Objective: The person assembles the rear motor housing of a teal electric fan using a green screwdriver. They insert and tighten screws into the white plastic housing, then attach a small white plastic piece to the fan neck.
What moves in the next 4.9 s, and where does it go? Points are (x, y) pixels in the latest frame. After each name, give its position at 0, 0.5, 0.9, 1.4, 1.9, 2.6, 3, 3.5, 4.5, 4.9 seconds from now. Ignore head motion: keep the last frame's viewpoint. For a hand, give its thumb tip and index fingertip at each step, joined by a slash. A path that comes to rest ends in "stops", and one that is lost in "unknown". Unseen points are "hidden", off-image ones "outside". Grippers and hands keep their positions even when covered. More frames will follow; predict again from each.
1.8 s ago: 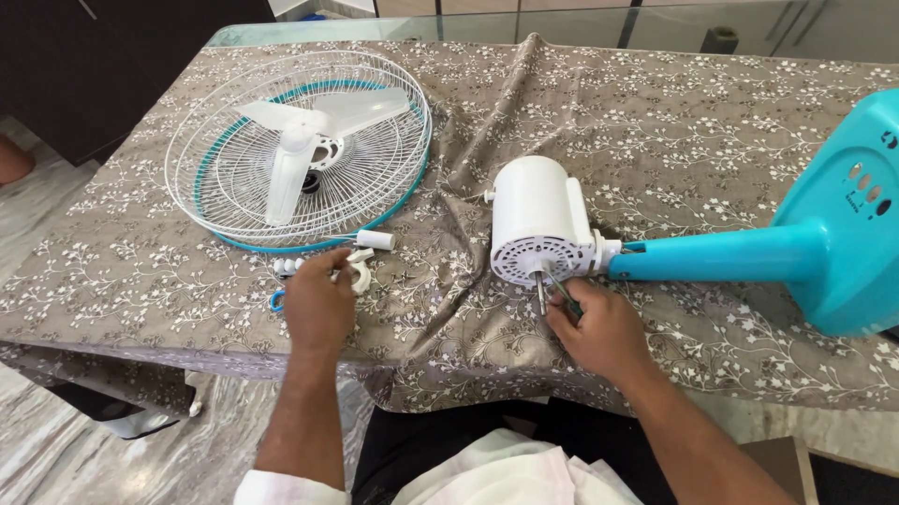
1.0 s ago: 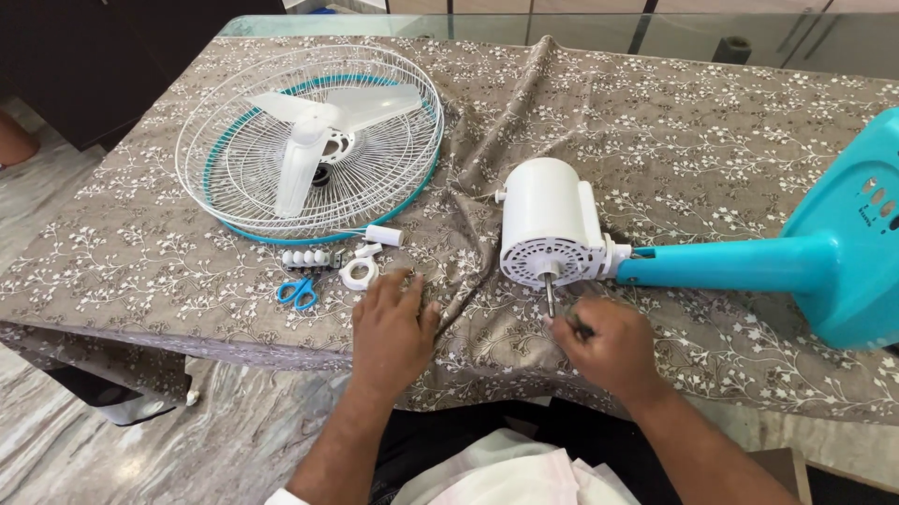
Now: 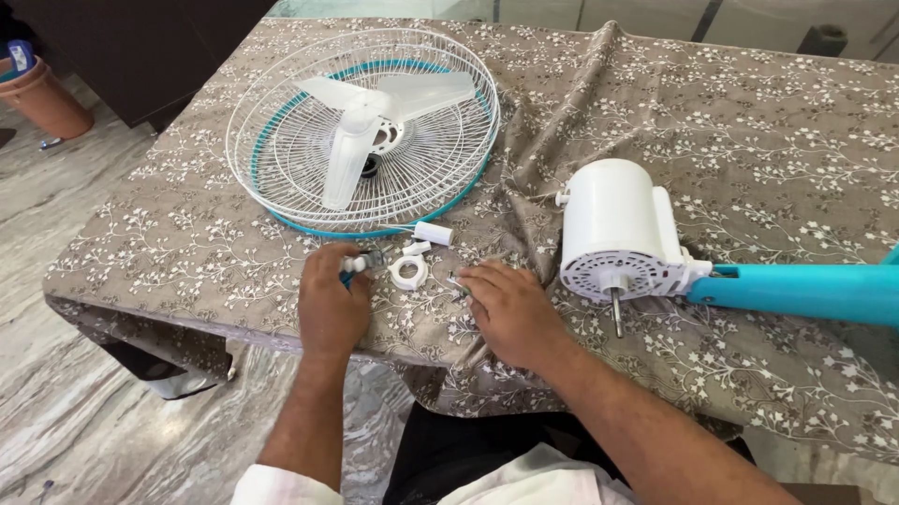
teal fan body with white motor housing: (808, 290) (808, 290) (808, 290) (808, 290) (808, 290) (808, 290) (807, 279) (803, 279) (827, 276) (818, 257)
green screwdriver: (461, 288) (489, 277) (487, 277) (481, 296) (537, 311) (611, 331) (627, 323) (631, 323) (714, 314) (713, 312)
push-button switch assembly: (360, 262) (272, 260) (319, 250) (345, 254) (334, 260) (341, 262) stops
left hand: (368, 268)/(352, 246) (264, 255)/(272, 258) (314, 243)/(324, 256) (368, 252)/(316, 233) (350, 255)/(330, 239) (590, 310)/(602, 288) (608, 304)/(638, 294) (611, 292)/(632, 284) (656, 216)/(662, 200) (644, 241)/(651, 227)
right hand: (469, 302)/(461, 275) (482, 276)/(477, 262) (479, 280)/(475, 273) (480, 304)/(471, 287) (589, 368)/(575, 347) (615, 336)/(613, 305) (618, 330)/(625, 310) (626, 334)/(629, 312) (689, 293)/(698, 290) (685, 295)/(690, 294)

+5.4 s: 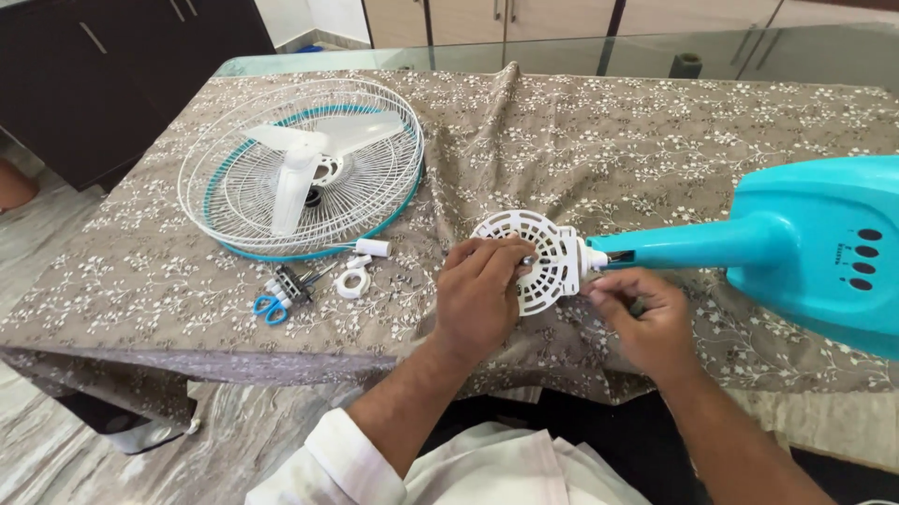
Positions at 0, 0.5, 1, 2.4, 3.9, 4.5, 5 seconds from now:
teal fan body with white motor housing: (680, 245) (692, 251) (695, 257) (693, 251) (707, 255) stops
green screwdriver: (632, 304) (602, 260) (605, 244) (563, 264) (610, 257) (617, 239) (620, 243)
left hand: (525, 263)/(531, 249) (527, 265)/(535, 258) (536, 264)/(540, 255) (533, 258)/(537, 249) (528, 278)/(543, 270) (528, 270)/(541, 263) (532, 268)/(541, 261)
right hand: (596, 294)/(598, 285) (565, 253)/(570, 240) (566, 246)/(572, 244) (556, 266)/(560, 251) (578, 279)/(577, 272) (602, 244)/(584, 238) (596, 247)/(591, 225)

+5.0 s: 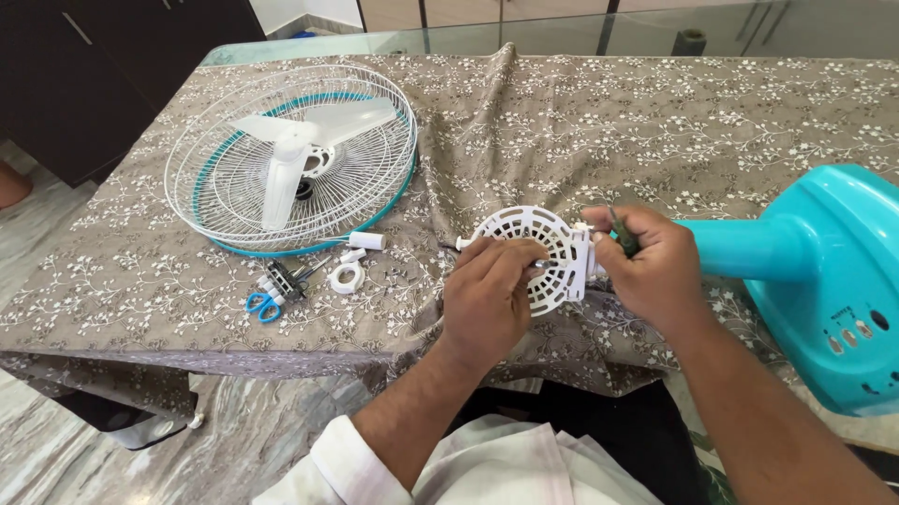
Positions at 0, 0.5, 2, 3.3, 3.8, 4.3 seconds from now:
teal fan body with white motor housing: (716, 248) (717, 250) (711, 250) (728, 238) (727, 241) (760, 242)
green screwdriver: (622, 233) (588, 259) (568, 275) (616, 255) (607, 270) (649, 176)
left hand: (531, 261)/(540, 254) (535, 264)/(541, 258) (533, 262)/(544, 254) (558, 200)/(559, 199) stops
right hand: (598, 237)/(592, 215) (564, 266)/(562, 253) (559, 272)/(562, 258) (555, 296)/(574, 226) (559, 310)/(573, 225) (659, 195)/(666, 172)

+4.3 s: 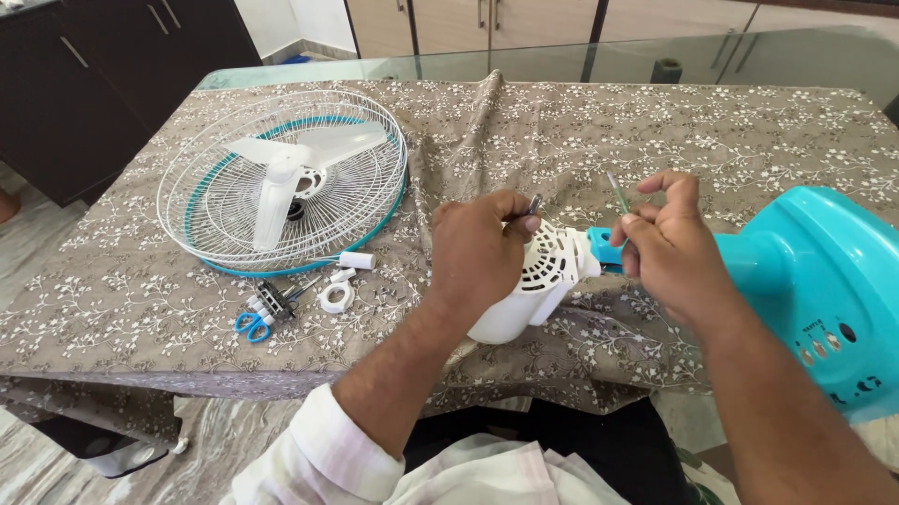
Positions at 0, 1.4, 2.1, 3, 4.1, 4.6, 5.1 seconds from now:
teal fan body with white motor housing: (719, 261) (696, 263) (697, 264) (699, 265) (714, 266) (712, 267) (700, 268)
green screwdriver: (621, 199) (585, 191) (576, 195) (588, 196) (595, 203) (593, 205) (578, 202)
left hand: (533, 219)/(531, 219) (546, 220)/(535, 232) (546, 220)/(535, 228) (550, 221)/(541, 229) stops
right hand: (631, 217)/(636, 196) (561, 209)/(607, 145) (556, 219)/(597, 151) (566, 196)/(598, 147) (597, 186)/(619, 157) (595, 186)/(619, 158) (588, 195)/(592, 164)

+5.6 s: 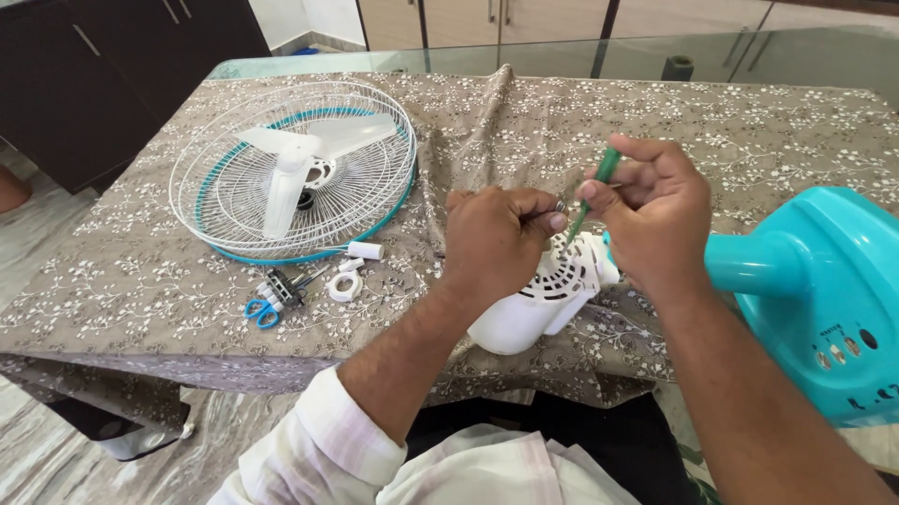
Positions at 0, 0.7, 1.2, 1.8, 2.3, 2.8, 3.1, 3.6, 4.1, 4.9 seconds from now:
green screwdriver: (593, 192) (583, 195) (579, 189) (597, 200) (598, 203) (599, 204) (593, 202) (603, 204) stops
right hand: (584, 180)/(611, 139) (569, 185)/(589, 137) (584, 194)/(588, 145) (577, 197)/(607, 149) (577, 194)/(608, 149) (582, 197)/(615, 158) (573, 210)/(606, 152) (584, 189)/(621, 156) (586, 197)/(628, 172) (581, 195)/(627, 160)

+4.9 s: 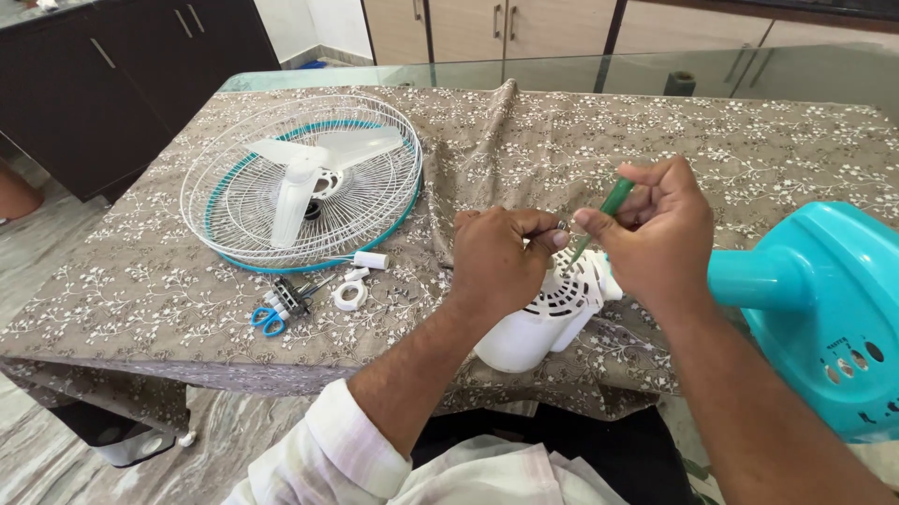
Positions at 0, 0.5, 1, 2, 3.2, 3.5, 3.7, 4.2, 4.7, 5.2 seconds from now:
green screwdriver: (603, 217) (590, 212) (592, 212) (602, 219) (600, 235) (593, 236) (592, 237) (587, 239) (576, 248) (588, 249)
right hand: (579, 207)/(623, 174) (581, 210)/(613, 176) (593, 211)/(611, 178) (584, 208)/(626, 174) (594, 234)/(640, 201) (589, 239)/(632, 202) (587, 243)/(635, 198) (604, 242)/(624, 215) (584, 245)/(595, 210) (577, 242)/(618, 233)

